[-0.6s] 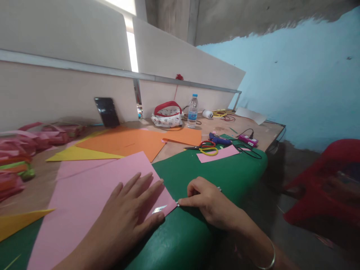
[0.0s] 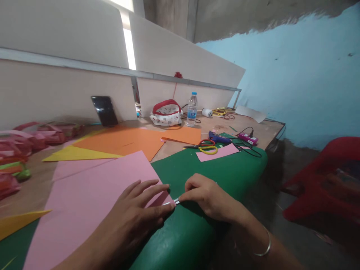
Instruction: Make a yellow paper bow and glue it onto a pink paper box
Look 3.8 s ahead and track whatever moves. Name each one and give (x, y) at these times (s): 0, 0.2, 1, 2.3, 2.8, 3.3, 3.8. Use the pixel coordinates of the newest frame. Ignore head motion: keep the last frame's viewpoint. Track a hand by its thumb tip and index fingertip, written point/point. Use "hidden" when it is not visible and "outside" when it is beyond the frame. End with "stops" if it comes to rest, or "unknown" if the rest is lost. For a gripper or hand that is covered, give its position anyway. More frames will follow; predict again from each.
utility knife: (181, 200) (182, 201) (184, 202) (176, 215) (169, 222) (154, 238) (149, 239)
left hand: (164, 217)/(177, 208) (164, 217)/(175, 209) (164, 219)/(175, 209) (138, 240)/(158, 228) (140, 243)/(155, 230) (141, 241)/(155, 232) (140, 246)/(152, 212)
right hand: (190, 196)/(179, 204) (190, 197)/(180, 206) (191, 200)/(183, 209) (185, 213)/(171, 223) (176, 225)/(166, 231) (155, 251)/(149, 248) (166, 248)/(139, 247)

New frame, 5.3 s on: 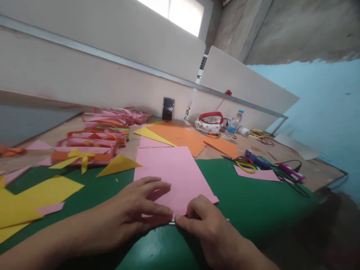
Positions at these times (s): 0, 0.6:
left hand: (157, 221)/(174, 219) (136, 233)/(159, 230)
right hand: (188, 233)/(174, 226) (181, 229)/(186, 228)

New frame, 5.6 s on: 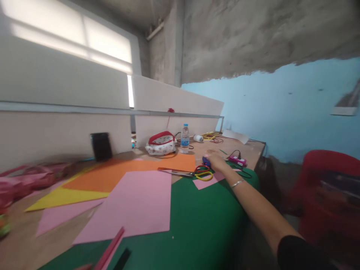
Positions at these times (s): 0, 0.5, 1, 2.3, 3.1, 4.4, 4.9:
blue hot glue gun: (208, 162) (212, 158) hidden (168, 235) (165, 238) (153, 265) (153, 253)
right hand: (203, 163)/(204, 158) (211, 158)/(213, 152) unknown

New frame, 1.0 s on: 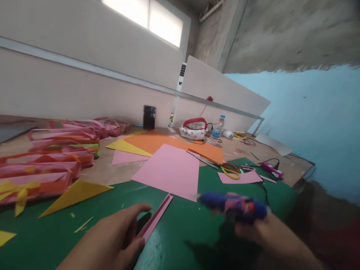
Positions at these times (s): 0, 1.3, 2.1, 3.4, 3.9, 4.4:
folded pink paper strip: hidden (151, 225) (151, 227) (150, 230) (147, 233) (145, 242)
blue hot glue gun: hidden (197, 205) (196, 206) (188, 221) (189, 212) (184, 228)

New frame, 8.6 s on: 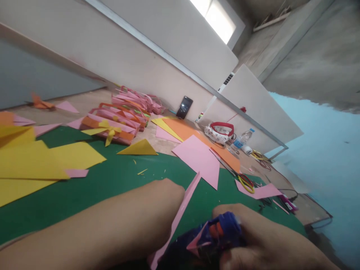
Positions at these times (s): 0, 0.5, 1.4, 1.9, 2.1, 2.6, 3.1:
folded pink paper strip: (177, 219) (180, 221) (183, 205) (180, 211) (179, 210) (179, 213) (179, 213)
blue hot glue gun: (208, 238) (210, 244) (209, 239) (218, 201) (217, 203) (212, 222) (219, 204)
left hand: (176, 232)/(184, 230) (180, 227)/(178, 225) (173, 208)/(181, 207) (175, 209)/(181, 211) (172, 210)/(178, 212) (181, 213)/(182, 217) (179, 214)/(182, 216)
right hand: outside/(209, 252) outside/(221, 265) outside/(212, 253) (218, 219)/(215, 214) (218, 222)/(214, 216) (215, 250)/(206, 231) (220, 221)/(218, 217)

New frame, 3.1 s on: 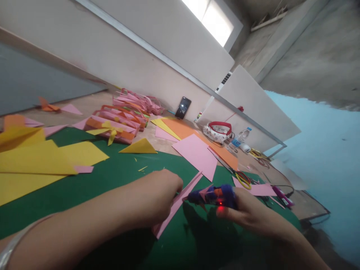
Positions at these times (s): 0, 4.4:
folded pink paper strip: (177, 205) (193, 189)
blue hot glue gun: (214, 197) (241, 177)
left hand: (176, 205)/(179, 207) (182, 192)/(175, 202)
right hand: (214, 211)/(213, 209) (206, 189)/(205, 189)

